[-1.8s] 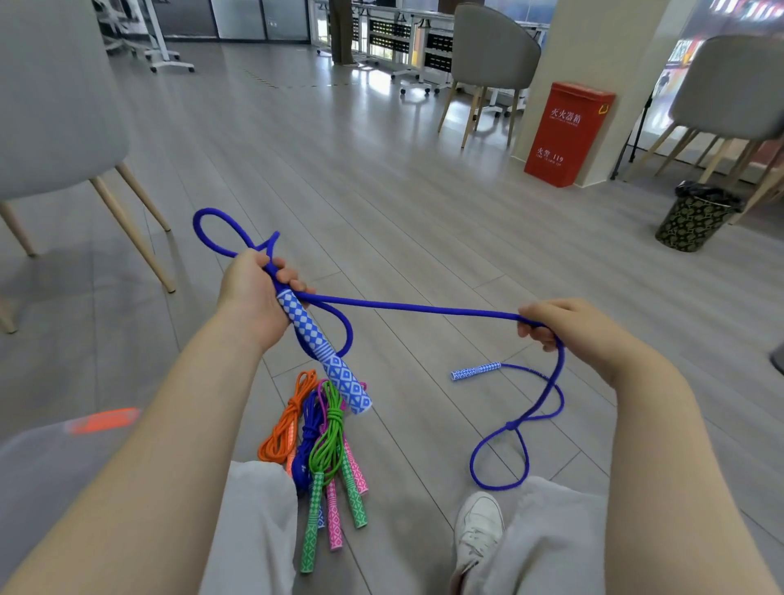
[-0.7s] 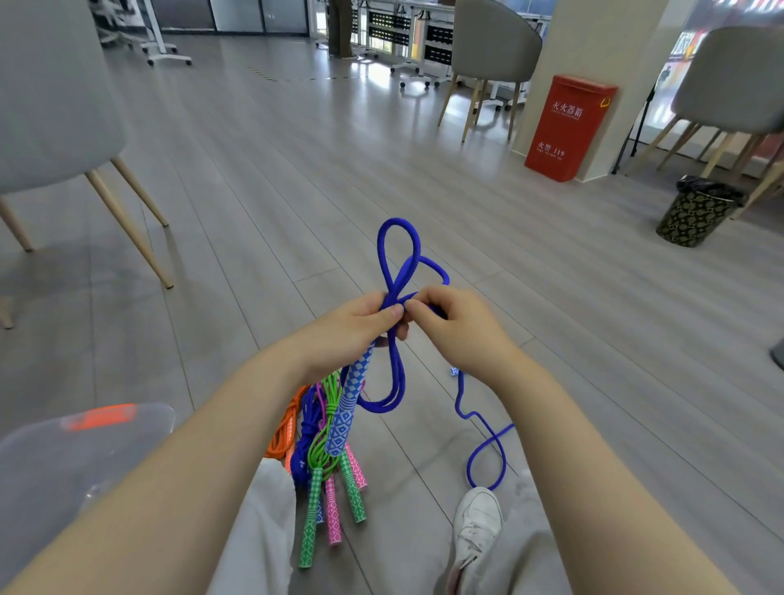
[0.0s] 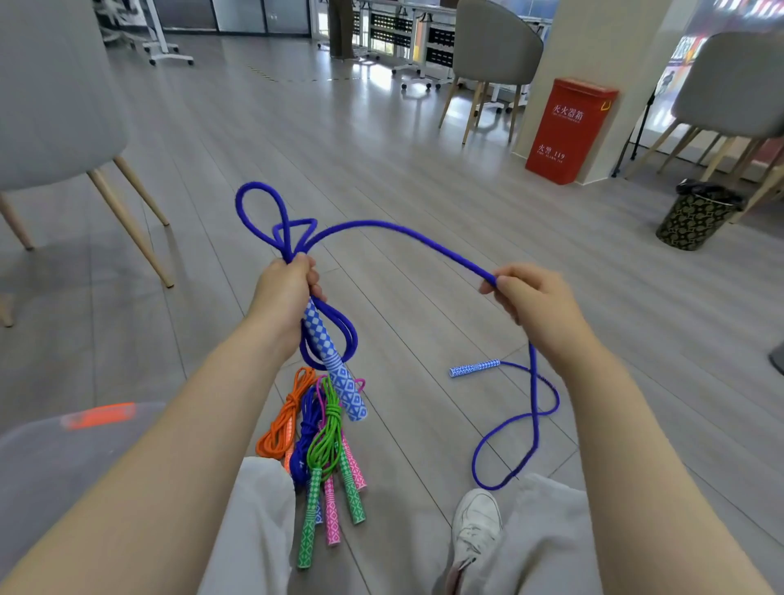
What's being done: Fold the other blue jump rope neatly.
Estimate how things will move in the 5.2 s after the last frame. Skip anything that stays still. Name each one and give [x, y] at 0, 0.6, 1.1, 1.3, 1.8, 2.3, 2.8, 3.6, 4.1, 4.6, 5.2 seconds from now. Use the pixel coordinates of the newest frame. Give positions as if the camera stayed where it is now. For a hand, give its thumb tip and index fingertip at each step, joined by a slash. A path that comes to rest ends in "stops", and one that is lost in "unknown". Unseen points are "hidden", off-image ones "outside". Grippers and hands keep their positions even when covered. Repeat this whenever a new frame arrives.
blue jump rope with patterned handles: [304, 288] [368, 303] [342, 282] [293, 271] [346, 292] [382, 318] [375, 328] [350, 299] [373, 303] [364, 300] [266, 281]
left hand: [303, 261]/[315, 262] [398, 307]/[393, 293] [351, 253]/[366, 262] [290, 243]/[300, 247] [359, 269]/[369, 280] [399, 302]/[413, 318] [394, 328]/[388, 338] [368, 278]/[367, 289] [390, 278]/[404, 302] [379, 281]/[392, 298] [255, 256]/[259, 261]
right hand: [499, 281]/[479, 293] [389, 319]/[374, 325] [431, 290]/[435, 329] [485, 292]/[486, 328] [455, 295]/[448, 312] [408, 303]/[404, 314] [436, 301]/[452, 340] [437, 306]/[424, 321] [394, 307]/[400, 315] [393, 311]/[402, 327] [476, 320]/[479, 332]

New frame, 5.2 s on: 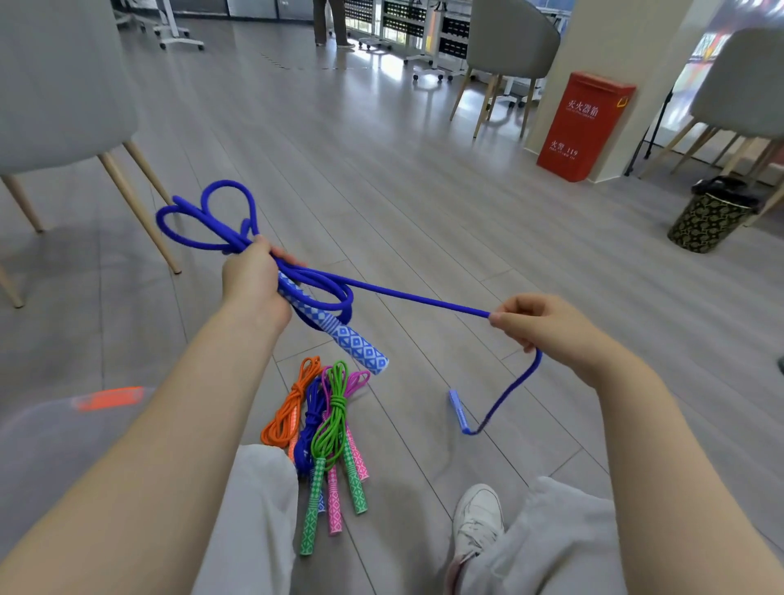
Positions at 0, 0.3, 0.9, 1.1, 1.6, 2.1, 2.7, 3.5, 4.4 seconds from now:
blue jump rope with patterned handles: [279, 270] [302, 264] [374, 291] [383, 296] [390, 305] [378, 289] [326, 278] [399, 313] [386, 303]
left hand: [268, 245]/[273, 249] [298, 233]/[306, 240] [389, 269]/[399, 274] [399, 275]/[407, 283] [407, 289]/[418, 293] [388, 279]/[398, 275] [327, 260]/[332, 261] [414, 306]/[429, 299] [404, 287]/[409, 305]
right hand: [489, 316]/[492, 328] [503, 293]/[500, 300] [433, 284]/[408, 283] [425, 285]/[415, 271] [416, 286]/[437, 288] [435, 290]/[445, 304] [482, 278]/[464, 284] [416, 295]/[422, 293] [391, 375]/[373, 365]

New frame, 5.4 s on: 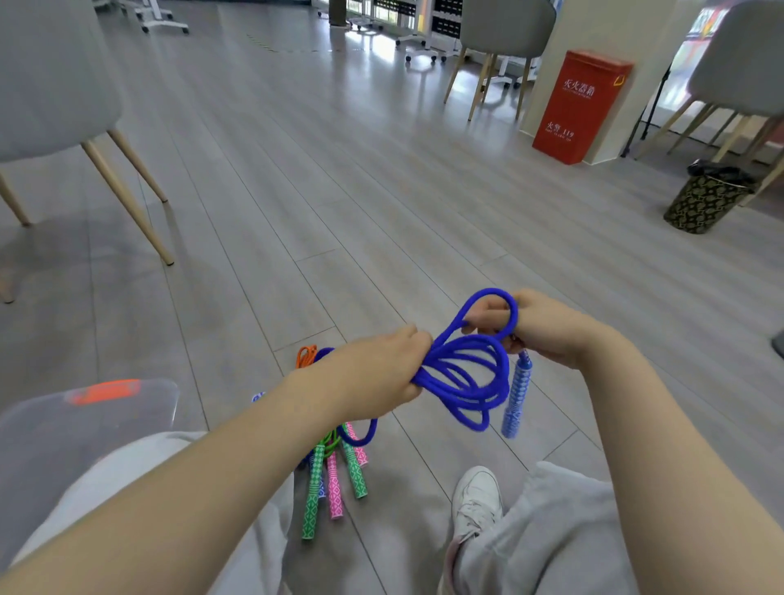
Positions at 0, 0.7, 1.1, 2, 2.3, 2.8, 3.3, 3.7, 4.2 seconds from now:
blue jump rope with patterned handles: [429, 372] [430, 363] [395, 327] [395, 411] [396, 407] [396, 408] [391, 382] [384, 342] [374, 319]
left hand: [424, 375]/[425, 357] [428, 357]/[454, 298] [375, 330]/[376, 319] [385, 418]/[403, 396] [385, 399]/[397, 380] [405, 424]/[418, 394] [410, 380]/[419, 370] [393, 333]/[386, 329] [397, 298]/[399, 295]
right hand: [465, 319]/[468, 337] [465, 295]/[470, 316] [405, 316]/[406, 350] [406, 405]/[409, 411] [405, 388]/[409, 390] [413, 383]/[422, 387] [419, 333]/[426, 339] [420, 307]/[416, 345] [408, 417]/[423, 443]

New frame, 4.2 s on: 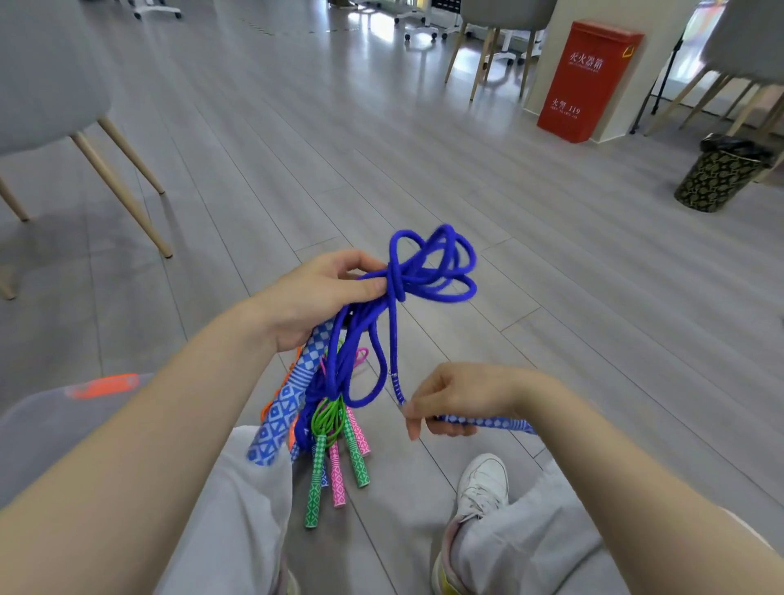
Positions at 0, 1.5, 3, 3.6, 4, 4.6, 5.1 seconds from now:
blue jump rope with patterned handles: [365, 309] [395, 365] [412, 246] [423, 246] [422, 245] [398, 224] [381, 201]
left hand: [388, 288]/[390, 284] [408, 362]/[409, 352] [404, 241]/[407, 229] [419, 245]/[427, 263] [428, 223]/[418, 251] [393, 200]/[399, 221] [363, 176]/[374, 199]
right hand: [402, 410]/[418, 436] [414, 329]/[429, 325] [397, 305]/[404, 277] [440, 292]/[431, 273] [435, 302]/[424, 282] [463, 262]/[407, 275] [484, 232]/[411, 244]

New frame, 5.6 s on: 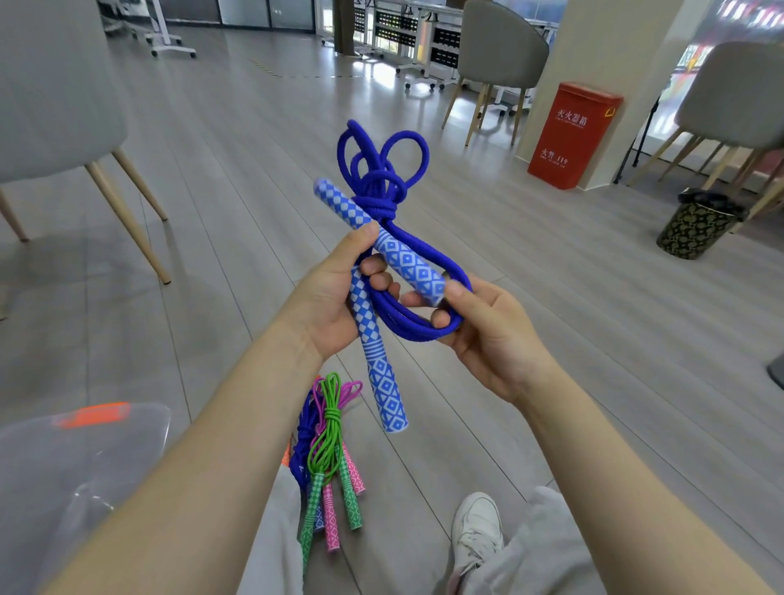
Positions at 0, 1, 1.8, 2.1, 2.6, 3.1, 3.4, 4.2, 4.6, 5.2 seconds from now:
blue jump rope with patterned handles: [382, 243] [381, 256] [367, 310] [346, 290] [324, 283] [311, 276] [328, 285] [361, 311] [386, 319] [355, 400]
left hand: [381, 224]/[375, 250] [380, 234]/[377, 251] [394, 259]/[380, 260] [323, 230]/[326, 238] [274, 238]/[280, 246] [254, 236]/[257, 240] [283, 228]/[296, 252] [360, 268]/[366, 278] [376, 333]/[393, 363] [343, 436]/[339, 404]
right hand: [434, 285]/[424, 291] [456, 325]/[449, 326] [417, 374]/[397, 362] [412, 339]/[407, 364] [435, 327]/[472, 362] [457, 316]/[491, 353] [454, 324]/[489, 359] [351, 310]/[355, 301] [378, 308]/[376, 311] [354, 390]/[350, 393]

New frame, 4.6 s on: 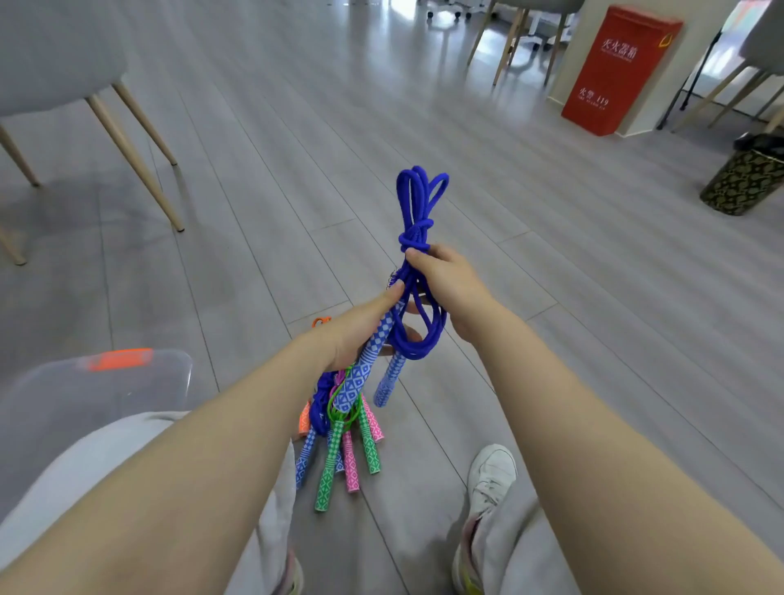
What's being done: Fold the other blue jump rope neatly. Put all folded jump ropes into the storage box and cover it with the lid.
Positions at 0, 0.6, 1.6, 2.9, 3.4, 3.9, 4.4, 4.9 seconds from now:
blue jump rope with patterned handles: [414, 267] [374, 352] [334, 375] stops
clear storage box with orange latches: [76, 411] [76, 411] [76, 411] [61, 506] [104, 411] [312, 260] [466, 285] [490, 339]
left hand: [403, 282]/[421, 315] [363, 387]/[359, 356] [313, 367]/[304, 368] [178, 404]/[179, 377] [201, 371]/[204, 354] [301, 319]/[304, 311] [393, 297]/[403, 298] [425, 353]/[437, 353]
right hand: [406, 253]/[403, 258] [375, 342]/[371, 345] [354, 363]/[349, 345] [208, 368]/[175, 355] [256, 367]/[245, 346] [405, 304]/[405, 298] [540, 341]/[553, 347] [569, 403]/[575, 404]

